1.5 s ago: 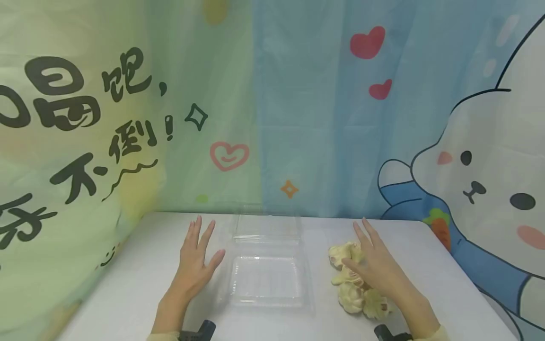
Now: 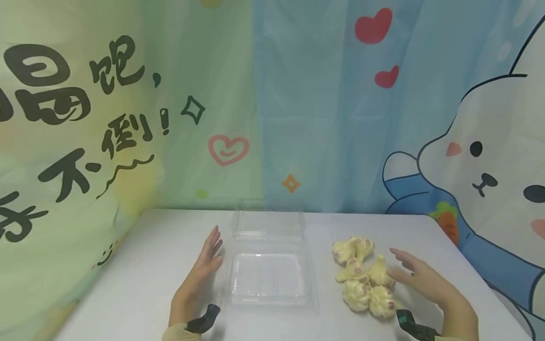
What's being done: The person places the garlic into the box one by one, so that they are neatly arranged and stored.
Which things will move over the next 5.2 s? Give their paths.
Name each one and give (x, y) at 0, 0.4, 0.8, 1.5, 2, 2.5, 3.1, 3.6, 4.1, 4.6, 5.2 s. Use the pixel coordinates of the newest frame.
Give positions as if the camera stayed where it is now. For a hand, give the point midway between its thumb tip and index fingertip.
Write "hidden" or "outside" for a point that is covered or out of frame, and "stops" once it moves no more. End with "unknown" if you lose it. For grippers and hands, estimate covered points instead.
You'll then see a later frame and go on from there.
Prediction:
pale yellow garlic bulb: (380, 274) (380, 274) (380, 274) (380, 273) (379, 274) (380, 274) (381, 273) (385, 270) (386, 261) (381, 252) (361, 249)
left hand: (231, 239) (234, 244) (233, 246) (237, 250) stops
right hand: (391, 256) (384, 260) (384, 263) (381, 265) (381, 267) (382, 268) (383, 267) (387, 264) (391, 256) (385, 248) (366, 244)

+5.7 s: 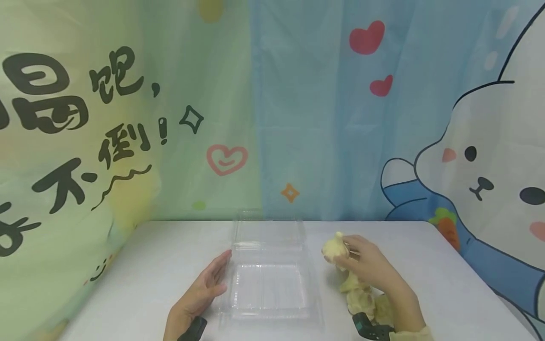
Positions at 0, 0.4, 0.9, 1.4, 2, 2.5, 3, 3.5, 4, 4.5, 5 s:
pale yellow garlic bulb: (335, 249) (314, 249) (294, 249) (275, 249) (257, 256) (254, 258) (251, 263) (251, 266) (252, 266) (249, 265) (247, 265)
right hand: (340, 244) (321, 246) (301, 246) (283, 246) (266, 251) (263, 254) (260, 258) (259, 263) stops

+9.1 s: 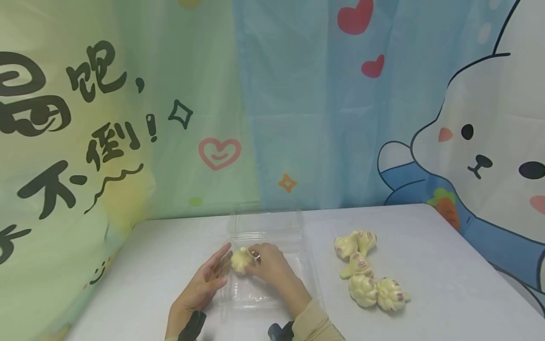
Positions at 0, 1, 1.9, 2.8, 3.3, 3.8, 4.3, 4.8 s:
pale yellow garlic bulb: (390, 295) (390, 295) (390, 295) (392, 297) (395, 286) (394, 275) (392, 271) (391, 269)
right hand: (255, 257) (268, 241) (356, 253) (392, 294) (395, 279) (396, 263) (397, 256) (389, 255)

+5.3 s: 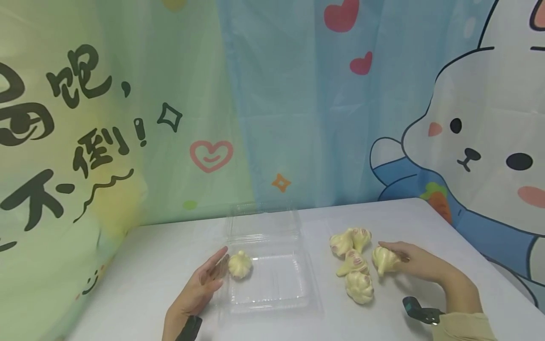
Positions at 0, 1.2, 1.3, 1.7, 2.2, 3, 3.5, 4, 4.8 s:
pale yellow garlic bulb: (385, 260) (385, 258) (385, 258) (384, 258) (383, 259) (382, 257) (382, 254) (381, 248) (366, 240)
right hand: (384, 252) (386, 255) (387, 255) (387, 255) (386, 255) (389, 254) (389, 250) (388, 245) (373, 237)

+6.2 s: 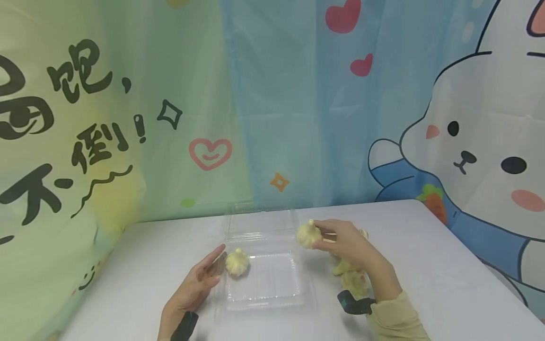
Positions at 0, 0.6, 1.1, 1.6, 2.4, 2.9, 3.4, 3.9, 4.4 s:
pale yellow garlic bulb: (308, 235) (287, 238) (275, 242) (268, 244) (261, 249) (262, 254) stops
right hand: (318, 232) (295, 234) (283, 237) (276, 239) (269, 245) (270, 250) stops

